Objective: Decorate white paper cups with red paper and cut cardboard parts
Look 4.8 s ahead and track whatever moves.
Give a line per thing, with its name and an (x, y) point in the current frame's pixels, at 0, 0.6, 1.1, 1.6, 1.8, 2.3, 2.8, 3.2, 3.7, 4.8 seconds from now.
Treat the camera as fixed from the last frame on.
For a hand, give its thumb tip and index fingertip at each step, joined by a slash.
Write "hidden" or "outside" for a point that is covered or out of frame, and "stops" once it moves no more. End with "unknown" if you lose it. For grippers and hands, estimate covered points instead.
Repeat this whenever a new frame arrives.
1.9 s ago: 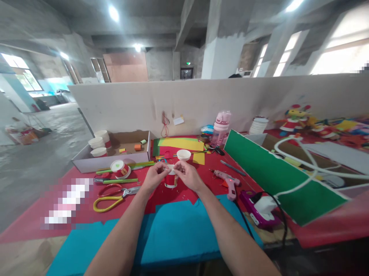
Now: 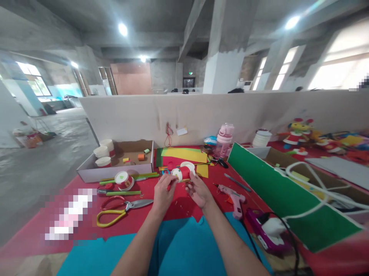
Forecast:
red and white paper cup: (181, 175) (179, 177) (177, 179) (181, 174) (178, 175) (176, 178) (177, 179) (179, 179) (179, 179) (181, 182)
left hand: (176, 180)/(179, 180) (165, 178)/(166, 177) (168, 180)/(171, 182) (168, 179)/(170, 175) (170, 178)/(169, 175) (166, 177)/(165, 180) (169, 180)/(170, 173) (171, 180)/(171, 183) (170, 180)/(170, 180) (170, 184)/(174, 183)

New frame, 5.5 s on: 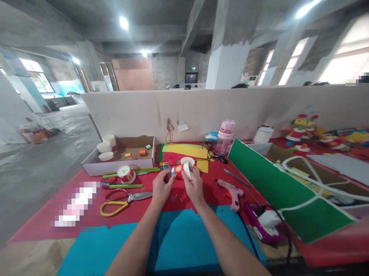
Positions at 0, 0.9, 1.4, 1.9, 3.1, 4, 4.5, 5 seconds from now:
red and white paper cup: (180, 171) (178, 174) (180, 174) (181, 175) (180, 176) (190, 153) (189, 161) (188, 160)
red and white paper cup: (126, 174) (126, 174) (126, 174) (126, 174) (126, 174) (126, 174) (130, 175) (176, 171)
left hand: (174, 175)/(174, 173) (171, 175)/(172, 179) (173, 176)/(174, 171) (170, 177)/(174, 174) (171, 174)/(171, 174) (154, 177)/(155, 176) (135, 172)/(134, 162) (174, 175)/(172, 167)
right hand: (184, 172)/(180, 166) (179, 176)/(175, 171) (182, 172)/(180, 167) (182, 172)/(180, 172) (181, 172)/(178, 175) (191, 159)/(187, 157) (185, 167)/(183, 163) (180, 175)/(183, 161)

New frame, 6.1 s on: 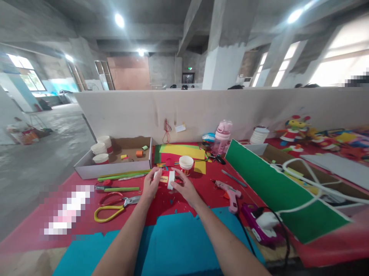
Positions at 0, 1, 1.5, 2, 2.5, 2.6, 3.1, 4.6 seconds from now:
red and white paper cup: (165, 179) (162, 182) (157, 187) (149, 172) (145, 177) stops
brown and white cardboard disc: (174, 180) (171, 184) (173, 191) (190, 174) (177, 175) (175, 176) (172, 178) (167, 183)
left hand: (162, 171)/(164, 173) (160, 171)/(162, 175) (157, 174)/(157, 179) (146, 167)/(147, 165) (160, 170)/(162, 171) (168, 174)/(168, 176) (170, 177)/(169, 180) (164, 174)/(176, 178)
right hand: (172, 182)/(172, 168) (172, 186)/(170, 170) (174, 190)/(166, 180) (198, 168)/(182, 166) (179, 175)/(176, 169) (177, 176)/(174, 171) (178, 176)/(175, 174) (173, 180)/(173, 180)

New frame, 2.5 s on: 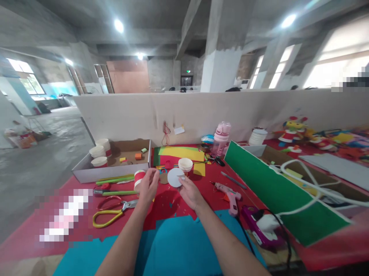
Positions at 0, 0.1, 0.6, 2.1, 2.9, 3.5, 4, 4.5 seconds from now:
red and white paper cup: (140, 180) (140, 180) (140, 180) (140, 180) (140, 180) (140, 180) (156, 178) (174, 186)
brown and white cardboard disc: (176, 178) (174, 178) (172, 181) (165, 185) (161, 179) (171, 185) (175, 202) (175, 202)
left hand: (159, 173)/(161, 174) (167, 177)/(167, 179) (169, 180)/(169, 183) (163, 177)/(176, 181) (155, 172)/(168, 169) (162, 174)/(170, 179) (152, 176)/(153, 175) (168, 178)/(167, 184)
right hand: (178, 177)/(176, 172) (177, 178)/(173, 173) (177, 179)/(174, 177) (172, 183)/(172, 182) (175, 181)/(174, 183) (176, 179)/(175, 180) (172, 182)/(171, 185) (182, 173)/(178, 178)

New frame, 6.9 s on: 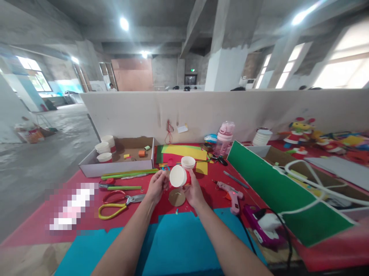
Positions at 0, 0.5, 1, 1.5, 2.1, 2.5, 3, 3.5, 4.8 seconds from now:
red and white paper cup: (179, 176) (180, 177) (181, 173) (180, 171) (171, 171) (169, 175) (171, 183) (167, 168) (169, 171)
left hand: (167, 172)/(164, 178) (172, 176)/(170, 184) (165, 173)/(163, 180) (171, 175)/(172, 175) (167, 174)/(169, 171) (165, 173)/(167, 172) (167, 175)/(169, 176) (161, 170)/(163, 165) (163, 171)/(165, 172)
right hand: (188, 170)/(183, 169) (188, 169)/(183, 173) (190, 169)/(183, 172) (184, 173)/(185, 167) (178, 178)/(180, 166) (180, 177)/(178, 174) (177, 180)/(175, 184) (180, 175)/(180, 175) (189, 170)/(189, 173)

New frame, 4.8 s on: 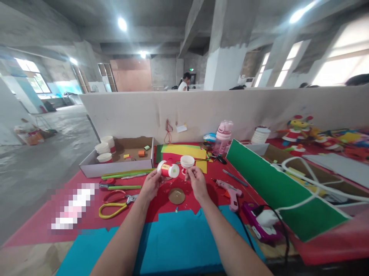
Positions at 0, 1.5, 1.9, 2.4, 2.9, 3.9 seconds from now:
red and white paper cup: (168, 169) (177, 182) (178, 182) (179, 180) (171, 177) (180, 179)
left hand: (162, 170)/(165, 171) (174, 179)/(177, 179) (175, 180)/(178, 182) (161, 175)/(164, 175) (171, 175)/(171, 168) (172, 186)/(170, 183)
right hand: (188, 169)/(189, 172) (177, 184)/(178, 178) (178, 185)/(178, 178) (174, 182)/(179, 173) (178, 175)/(175, 167) (176, 182)/(181, 169)

